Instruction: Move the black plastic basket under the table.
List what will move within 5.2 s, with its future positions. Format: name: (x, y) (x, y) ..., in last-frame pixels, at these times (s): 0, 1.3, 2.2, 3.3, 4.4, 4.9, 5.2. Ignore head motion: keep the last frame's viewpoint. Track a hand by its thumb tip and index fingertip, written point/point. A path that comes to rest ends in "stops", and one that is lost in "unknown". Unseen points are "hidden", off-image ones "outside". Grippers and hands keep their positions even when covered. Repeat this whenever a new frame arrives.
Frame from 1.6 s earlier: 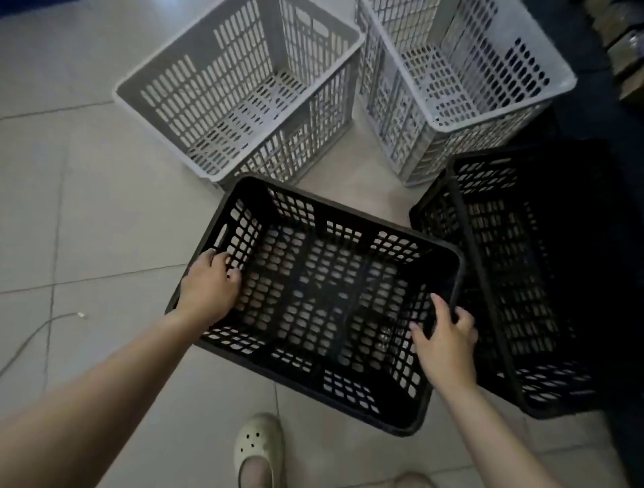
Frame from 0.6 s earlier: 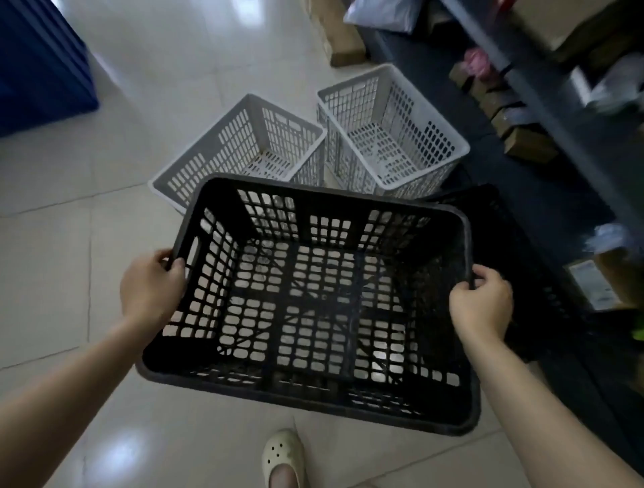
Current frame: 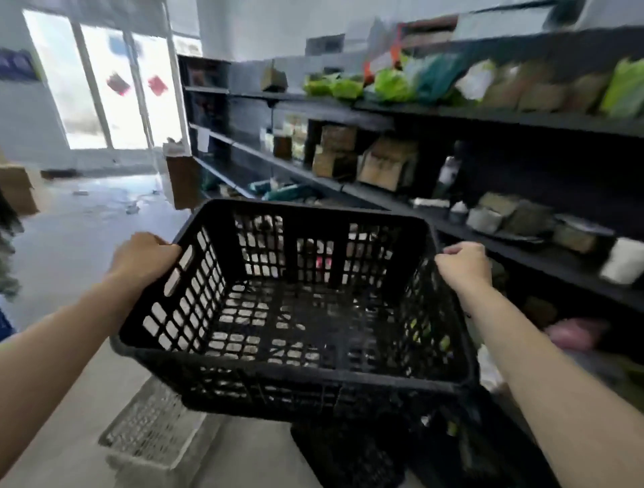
black plastic basket: (300, 307) hidden outside outside outside outside outside
left hand: (182, 252)/(173, 269) outside outside outside outside outside outside

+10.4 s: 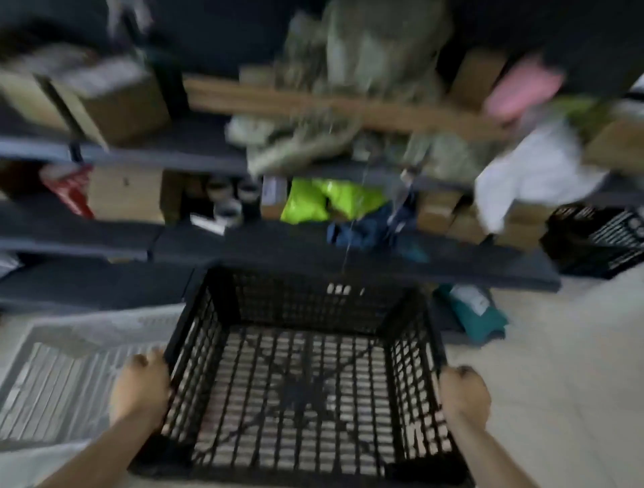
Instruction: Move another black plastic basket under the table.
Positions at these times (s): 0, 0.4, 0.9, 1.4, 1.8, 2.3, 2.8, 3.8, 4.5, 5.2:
black plastic basket: (302, 380) (449, 468) hidden hidden hidden outside outside outside outside outside
left hand: (155, 353)/(161, 370) outside unknown
right hand: (446, 366)/(440, 374) outside unknown

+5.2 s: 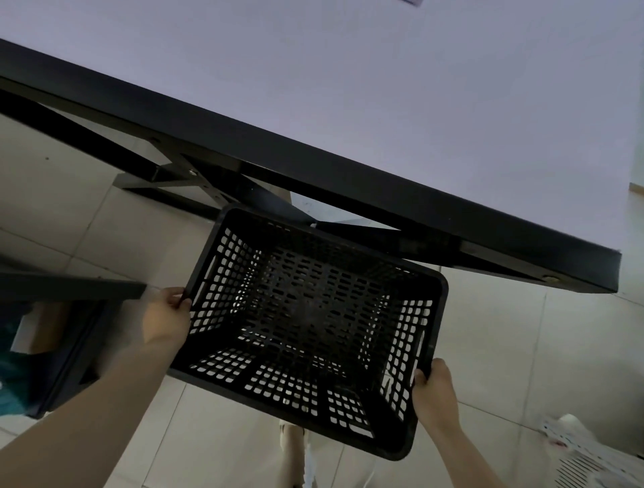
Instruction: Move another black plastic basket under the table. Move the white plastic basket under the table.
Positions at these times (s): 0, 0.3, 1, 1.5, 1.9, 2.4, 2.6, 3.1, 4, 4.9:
black plastic basket: (310, 330) (311, 331) (311, 332) (293, 323) stops
left hand: (187, 301)/(185, 293) (187, 312)/(187, 292) (183, 318)/(189, 317) (65, 343)/(92, 313) unknown
right hand: (423, 370)/(421, 372) (422, 371)/(421, 369) (404, 354)/(423, 354) (206, 348)/(228, 307) unknown

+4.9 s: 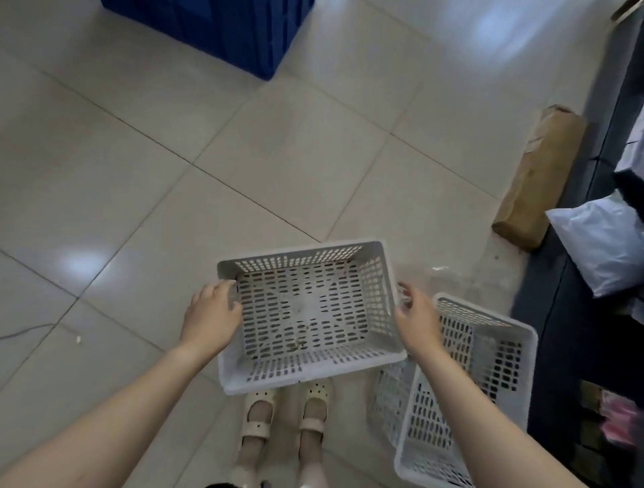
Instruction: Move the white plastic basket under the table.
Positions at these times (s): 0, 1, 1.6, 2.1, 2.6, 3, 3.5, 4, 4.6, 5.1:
white plastic basket: (307, 314) (297, 306) (354, 137) hidden hidden hidden hidden hidden hidden hidden
left hand: (234, 303)/(231, 281) (204, 302)/(195, 282) outside unknown
right hand: (397, 303)/(398, 282) (385, 272)/(392, 266) outside unknown

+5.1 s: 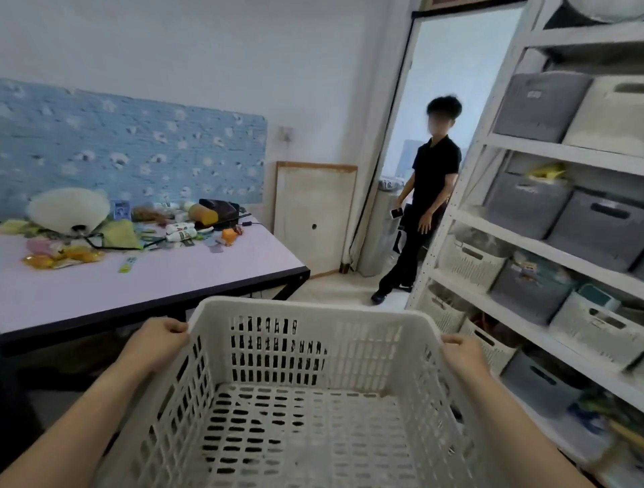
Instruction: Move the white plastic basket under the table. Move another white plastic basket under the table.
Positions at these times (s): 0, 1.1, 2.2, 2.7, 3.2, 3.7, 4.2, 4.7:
white plastic basket: (307, 408) (272, 312) (273, 311) (273, 301) (276, 299) (276, 299) hidden hidden
left hand: (189, 333)/(193, 328) (209, 298)/(201, 300) (202, 296)/(198, 295) (207, 281)/(206, 283) (220, 287)/(206, 287) (192, 275)/(175, 273) outside unknown
right hand: (440, 345)/(433, 337) (319, 273)/(315, 270) (310, 271)/(312, 268) (290, 262)/(288, 258) (264, 261)/(252, 254) (217, 259)/(196, 256) (100, 484)/outside unknown

